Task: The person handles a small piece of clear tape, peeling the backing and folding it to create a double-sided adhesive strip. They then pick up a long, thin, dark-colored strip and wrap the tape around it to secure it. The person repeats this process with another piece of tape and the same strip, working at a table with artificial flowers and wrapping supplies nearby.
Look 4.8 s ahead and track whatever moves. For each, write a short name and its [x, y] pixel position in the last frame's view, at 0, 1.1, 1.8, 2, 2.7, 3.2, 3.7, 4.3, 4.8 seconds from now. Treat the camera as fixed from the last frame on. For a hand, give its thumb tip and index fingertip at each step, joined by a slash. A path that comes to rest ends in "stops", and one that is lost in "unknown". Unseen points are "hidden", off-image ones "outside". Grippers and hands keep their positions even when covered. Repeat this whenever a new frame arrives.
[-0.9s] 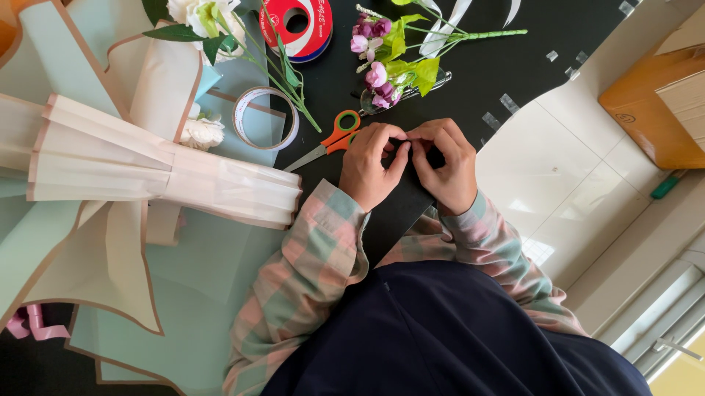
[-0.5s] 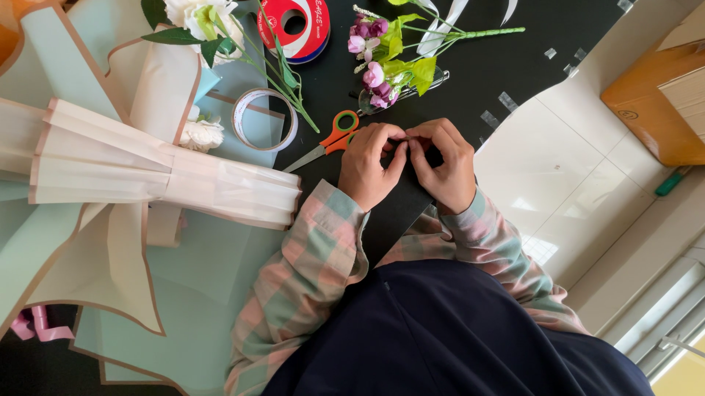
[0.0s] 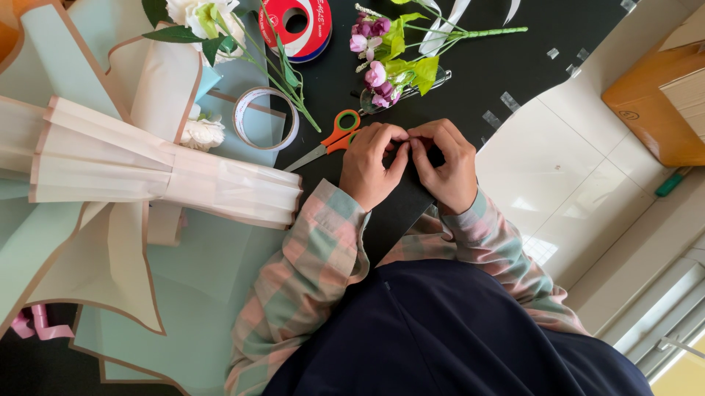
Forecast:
left hand: [403, 142]/[404, 138] [412, 150]/[407, 140] [406, 152]/[406, 139] [404, 148]/[406, 137] [398, 136]/[409, 136] [398, 134]/[405, 133] [403, 139]/[408, 138] [402, 141]/[408, 139] [404, 140]/[407, 120]

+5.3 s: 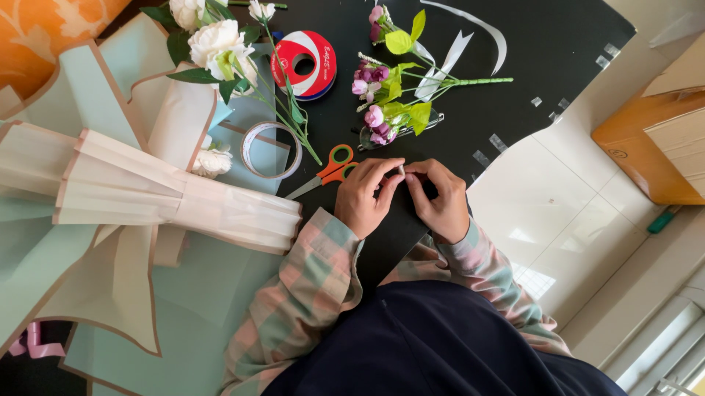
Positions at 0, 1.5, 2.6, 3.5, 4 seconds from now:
left hand: [400, 173]/[403, 159] [399, 176]/[398, 181] [411, 178]/[410, 165] [400, 171]/[404, 169] [400, 172]/[400, 175]
right hand: [408, 173]/[405, 169] [408, 180]/[404, 183] [424, 185]/[432, 136] [408, 172]/[404, 158] [404, 176]/[408, 171]

